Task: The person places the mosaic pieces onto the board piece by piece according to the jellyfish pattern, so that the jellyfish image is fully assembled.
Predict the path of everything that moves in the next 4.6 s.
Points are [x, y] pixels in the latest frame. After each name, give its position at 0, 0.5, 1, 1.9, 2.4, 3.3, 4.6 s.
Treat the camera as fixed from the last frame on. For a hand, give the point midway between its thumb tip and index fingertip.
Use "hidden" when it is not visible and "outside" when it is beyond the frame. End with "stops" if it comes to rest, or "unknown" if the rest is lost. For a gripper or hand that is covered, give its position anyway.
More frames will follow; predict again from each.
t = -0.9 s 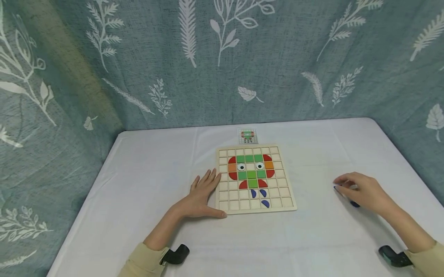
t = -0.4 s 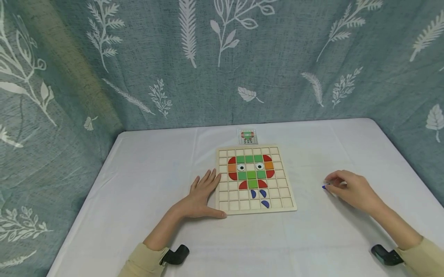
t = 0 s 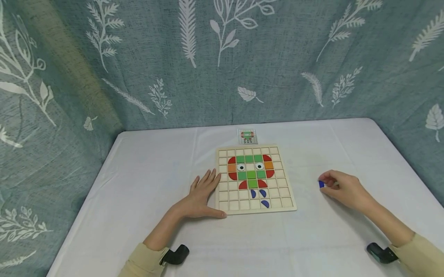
blue semicircle mosaic piece: [321, 184] [298, 186] [257, 202] stops
blue semicircle mosaic piece: hidden [355, 181] [355, 181] [355, 181] [355, 181] hidden [262, 189]
right hand: [308, 183] [284, 185] [244, 201] [240, 204] [242, 203] [328, 176] [251, 187]

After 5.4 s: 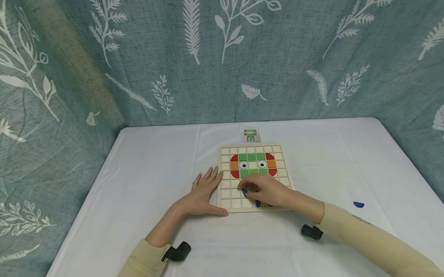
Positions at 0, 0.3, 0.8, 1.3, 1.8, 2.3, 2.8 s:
blue semicircle mosaic piece: [359, 205] [359, 205] [359, 205] [359, 205] [341, 197] [340, 194] [304, 188]
right hand: [232, 190] [233, 189] [279, 187] [338, 201] [329, 195] [322, 191] [294, 186]

